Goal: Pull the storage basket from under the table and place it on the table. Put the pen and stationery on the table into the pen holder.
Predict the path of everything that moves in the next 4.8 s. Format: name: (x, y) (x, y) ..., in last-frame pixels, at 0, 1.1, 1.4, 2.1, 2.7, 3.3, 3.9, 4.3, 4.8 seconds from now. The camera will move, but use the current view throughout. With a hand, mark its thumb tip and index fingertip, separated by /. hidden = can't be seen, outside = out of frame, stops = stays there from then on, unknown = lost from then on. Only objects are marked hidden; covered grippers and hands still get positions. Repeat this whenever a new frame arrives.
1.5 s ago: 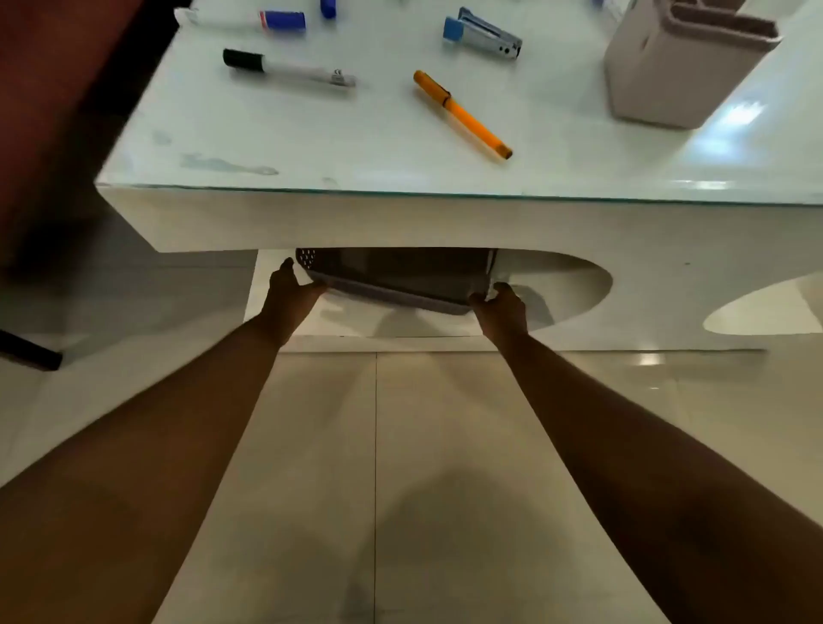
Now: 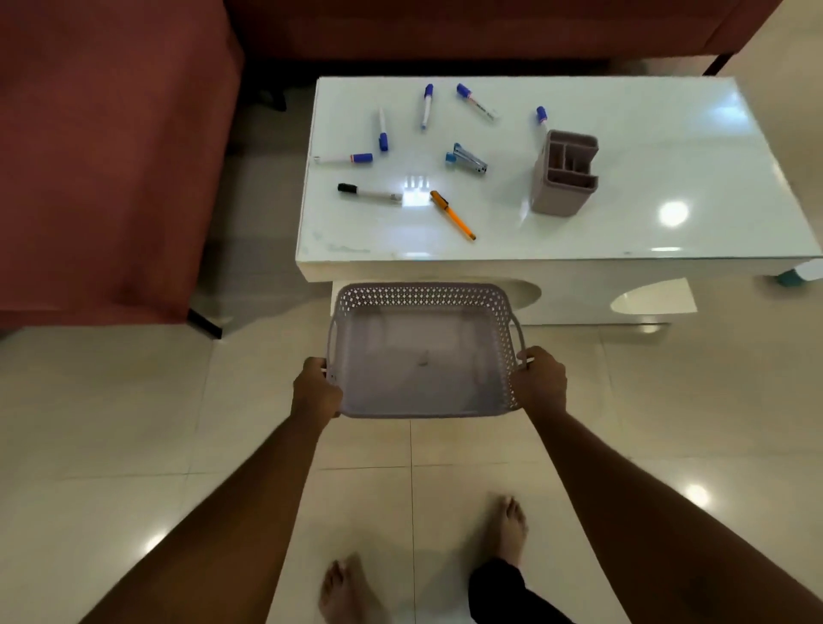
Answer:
gray perforated storage basket: (424, 351) outside outside outside outside (711, 166) stops

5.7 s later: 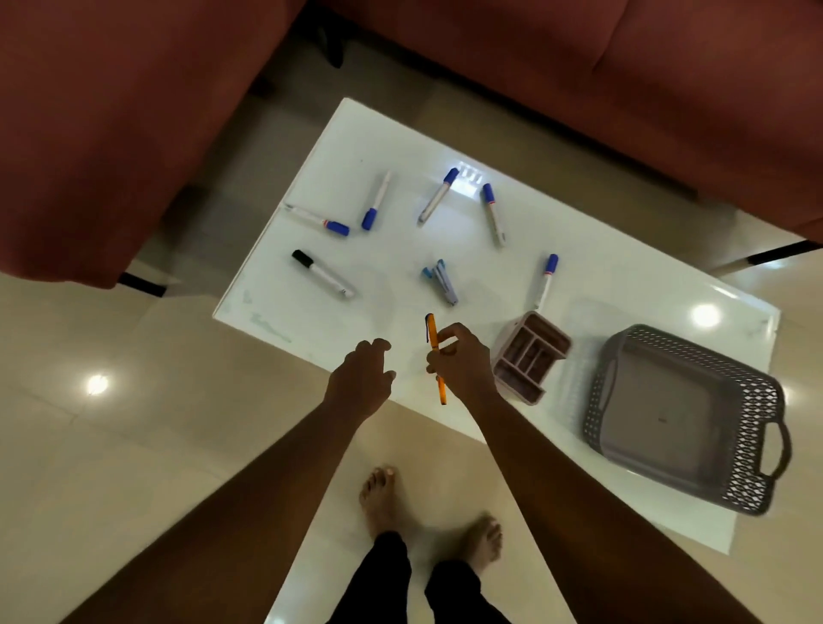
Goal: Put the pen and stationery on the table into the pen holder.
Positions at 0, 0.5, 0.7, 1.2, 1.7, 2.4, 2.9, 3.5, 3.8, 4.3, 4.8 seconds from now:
brown compartment pen holder: (531, 356) (531, 356) (531, 356) (531, 356) (532, 344) (551, 312) stops
orange pen: (436, 359) (543, 361) (523, 367) (543, 279) stops
small blue stapler: (440, 282) (440, 282) (440, 282) (440, 282) (440, 282) (440, 282) (440, 282) (440, 282) (430, 275) (463, 295) (587, 309)
white marker with blue cap: (545, 282) (545, 282) (545, 282) (545, 282) (547, 274) (633, 262) (548, 299) (526, 294) stops
left hand: (393, 368)/(388, 344) (463, 380)/(456, 354) (475, 376)/(466, 351) (498, 362)/(485, 345) (500, 335)/(497, 335) (528, 286)/(528, 271) (494, 310)/(495, 283) (424, 289)/(419, 263) (379, 296)/(378, 273) (409, 302)/(409, 275) (492, 314)/(494, 291)
right hand: (433, 357)/(436, 344) (544, 362)/(552, 359) (524, 371)/(531, 362) (588, 312)/(589, 307) (544, 283)/(561, 280) (643, 264)/(655, 259) (550, 298)/(564, 290) (476, 279)/(483, 264) (430, 277)/(434, 254) (457, 293)/(466, 270) (583, 305)/(606, 290)

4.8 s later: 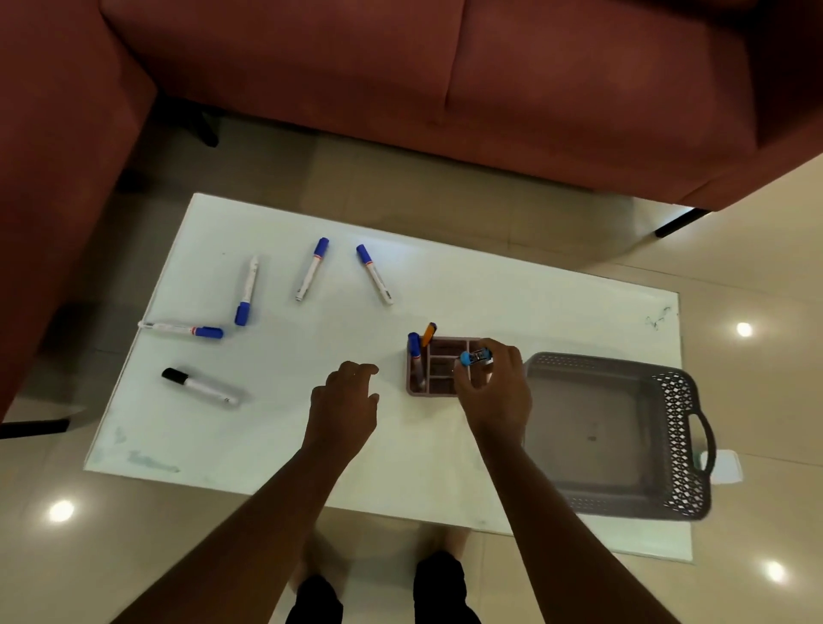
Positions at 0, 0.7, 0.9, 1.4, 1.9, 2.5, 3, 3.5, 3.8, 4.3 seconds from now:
small blue stapler: (476, 358) (452, 366) (442, 364) (451, 364) stops
white marker with black cap: (201, 386) (201, 386) (201, 386) (186, 381) (237, 376) (461, 330) (478, 340) stops
white marker with blue cap: (374, 274) (374, 274) (374, 274) (374, 274) (374, 274) (374, 274) (374, 274) (374, 274) (389, 270) (419, 261)
left hand: (374, 395)/(373, 368) (325, 401)/(321, 376) (285, 404)/(282, 379) (136, 435)/(127, 411) (150, 435)/(144, 410) (359, 398)/(357, 371) (398, 384)/(391, 357) (321, 340)/(318, 317) (300, 333)/(301, 310) (344, 346)/(346, 320)
right hand: (460, 363)/(480, 341) (438, 375)/(451, 359) (418, 367)/(435, 352) (162, 386)/(171, 366) (221, 383)/(201, 349) (458, 332)/(482, 304) (486, 343)/(493, 317) (385, 276)/(391, 256) (378, 283)/(366, 239) (416, 259)/(427, 219)

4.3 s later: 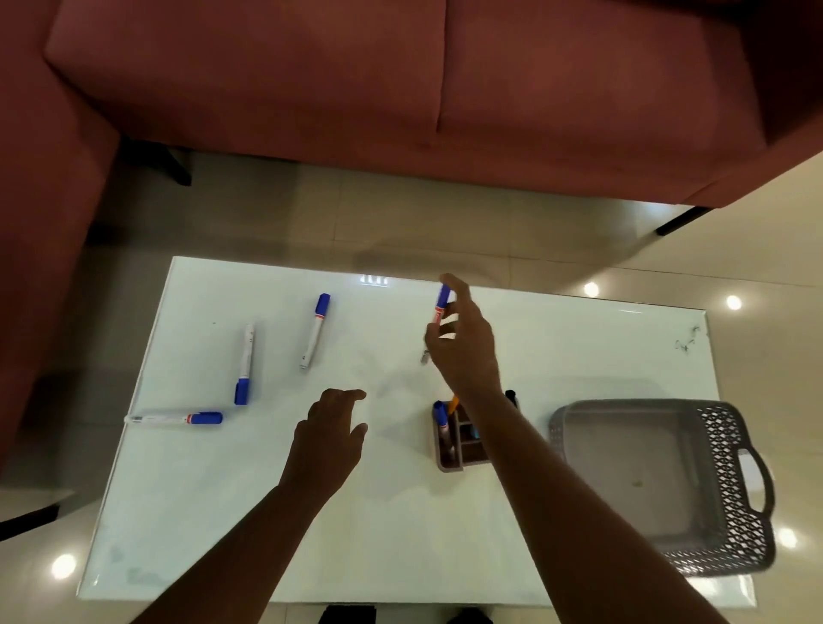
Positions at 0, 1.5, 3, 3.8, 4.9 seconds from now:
white marker with blue cap: (437, 322) (519, 413) stops
white marker with blue cap: (246, 364) (246, 364) (246, 364) (246, 364) (404, 385)
left hand: (364, 428)/(362, 396) (263, 440)/(248, 408) (459, 488)/(420, 435) (217, 478)/(182, 449) (322, 503)/(309, 447)
right hand: (436, 324)/(445, 279) (305, 345)/(332, 317) (527, 433)/(540, 414) (271, 381)/(272, 365) (398, 402)/(406, 393)

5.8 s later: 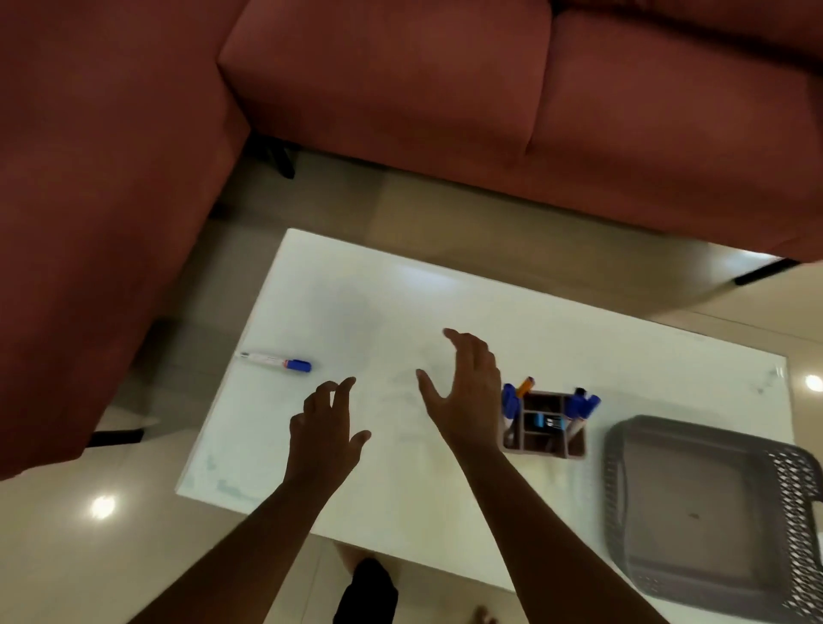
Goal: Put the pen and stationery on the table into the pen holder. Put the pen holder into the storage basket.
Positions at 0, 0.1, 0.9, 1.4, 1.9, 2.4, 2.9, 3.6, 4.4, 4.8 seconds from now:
brown compartment pen holder: (543, 423) (543, 423) (543, 423) (543, 423) (543, 423) (539, 423) (629, 422) (668, 466) (654, 461) (654, 461)
white marker with blue cap: (275, 360) (275, 360) (361, 360) (547, 414) (510, 423) (510, 408) (510, 408) (510, 408) (510, 408) hidden
left hand: (369, 438)/(348, 385) (336, 426)/(311, 380) (298, 417)/(283, 381) (441, 468)/(432, 421) (434, 459)/(423, 418) (510, 438)/(515, 421) (605, 423)/(610, 413) (686, 482)/(695, 490) (730, 533)/(693, 452) outside
right hand: (422, 370)/(449, 332) (365, 362)/(383, 323) (357, 367)/(355, 356) (557, 417)/(563, 408) (517, 440)/(530, 421) (585, 438)/(574, 423) (703, 445)/(693, 423) (739, 491)/(731, 495) (797, 526)/(809, 486) outside

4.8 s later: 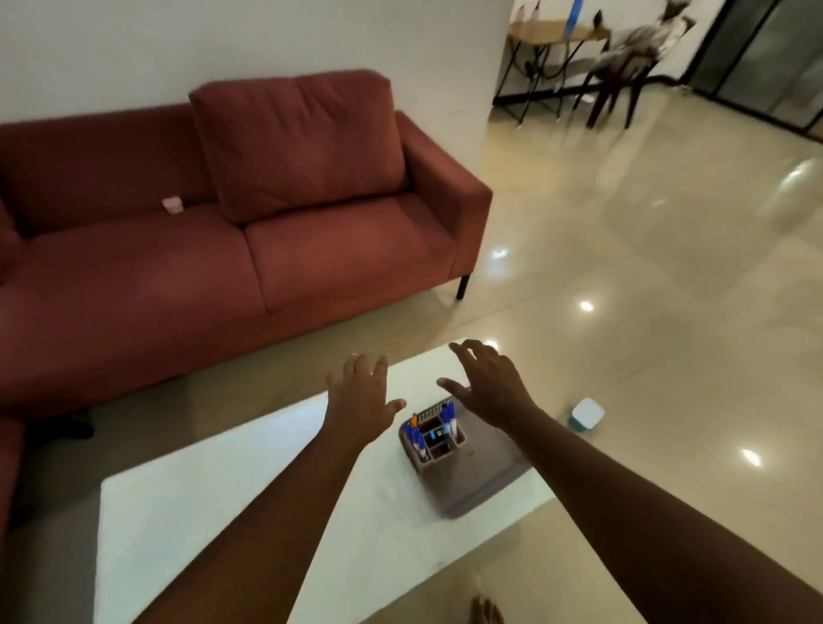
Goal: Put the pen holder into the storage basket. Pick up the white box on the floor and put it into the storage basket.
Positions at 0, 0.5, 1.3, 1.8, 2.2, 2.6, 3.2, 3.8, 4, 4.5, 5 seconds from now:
small white-lidded box: (586, 414) (586, 414) (586, 414) (586, 414) (586, 414) (586, 414) (584, 415) (595, 393) (593, 370) (534, 374) (480, 418)
left hand: (406, 399)/(383, 355) (502, 371)/(480, 313) (709, 389)/(677, 349) (693, 334)/(666, 308) (675, 321)/(644, 304) (642, 366)/(614, 360) (606, 437)/(584, 429) (615, 412)/(594, 405) (610, 384)/(591, 378) (557, 429)/(536, 424) (502, 462)/(478, 460)
right hand: (441, 379)/(456, 346) (524, 369)/(547, 326) (792, 385)/(794, 353) (754, 323)/(757, 303) (716, 322)/(707, 302) (672, 364)/(658, 349) (604, 420)/(578, 401) (613, 402)/(594, 377) (610, 380)/(593, 351) (553, 388)/(534, 349) (500, 433)/(475, 398)

